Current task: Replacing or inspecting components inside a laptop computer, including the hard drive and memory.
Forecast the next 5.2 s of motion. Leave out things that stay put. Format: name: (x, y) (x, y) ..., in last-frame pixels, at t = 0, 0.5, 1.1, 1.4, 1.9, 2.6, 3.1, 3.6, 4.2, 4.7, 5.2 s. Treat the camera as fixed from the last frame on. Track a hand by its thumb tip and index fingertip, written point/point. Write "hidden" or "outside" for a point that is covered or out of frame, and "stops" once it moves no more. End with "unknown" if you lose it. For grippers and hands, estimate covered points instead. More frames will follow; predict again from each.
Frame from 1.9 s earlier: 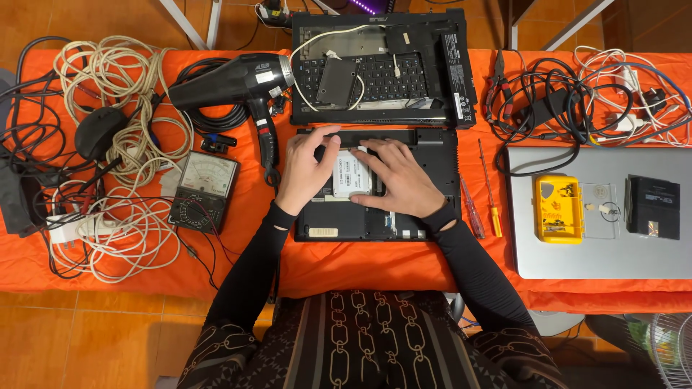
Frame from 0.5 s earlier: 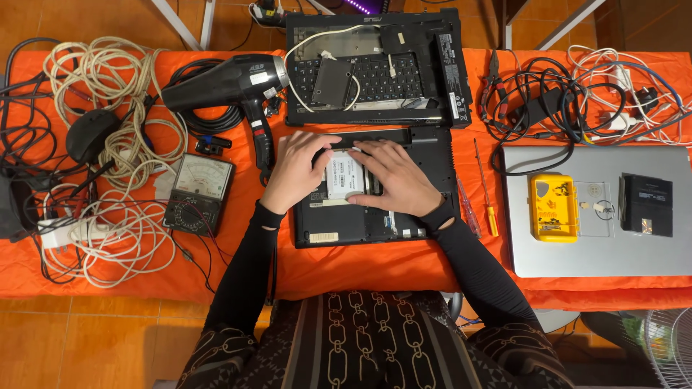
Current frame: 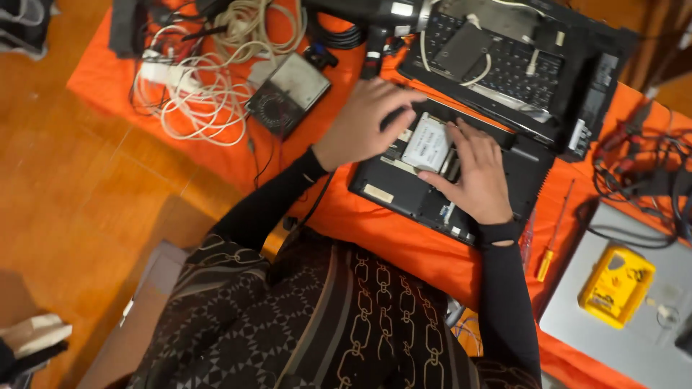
red multimeter probe: hidden hidden hidden hidden hidden (473, 141) (444, 77) (453, 96) (451, 98) stops
black multimeter probe: hidden hidden hidden hidden hidden (499, 149) (514, 152) (501, 133) (497, 143) (501, 145) (503, 147)
right hand: (420, 178)/(449, 127) (420, 173)/(448, 129) (428, 172)/(457, 129) (466, 154)/(493, 126) (498, 150)/(520, 129) (499, 153)/(512, 132) (505, 147)/(511, 138) (497, 136)/(495, 126) (485, 143)/(491, 131) (489, 146)/(494, 134) (488, 146)/(496, 130)

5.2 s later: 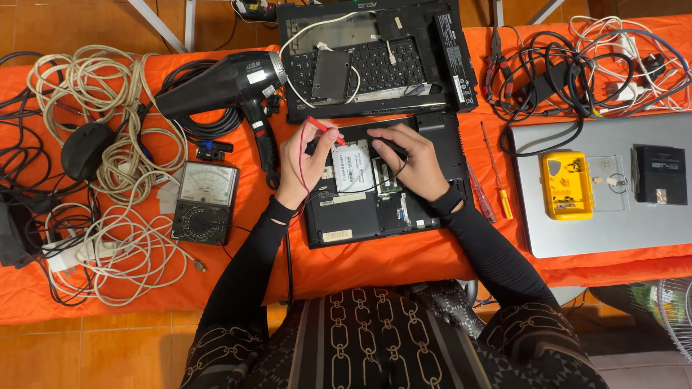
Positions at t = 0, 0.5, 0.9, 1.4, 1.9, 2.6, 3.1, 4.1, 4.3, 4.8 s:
black multimeter probe: (385, 140) (385, 145) (389, 145) (381, 149) (374, 152) (380, 154) stops
right hand: (374, 146)/(371, 131) (375, 148)/(371, 138) (376, 147)/(371, 140) (370, 152)/(366, 146) (366, 153)/(363, 150) (369, 154)/(366, 150) stops

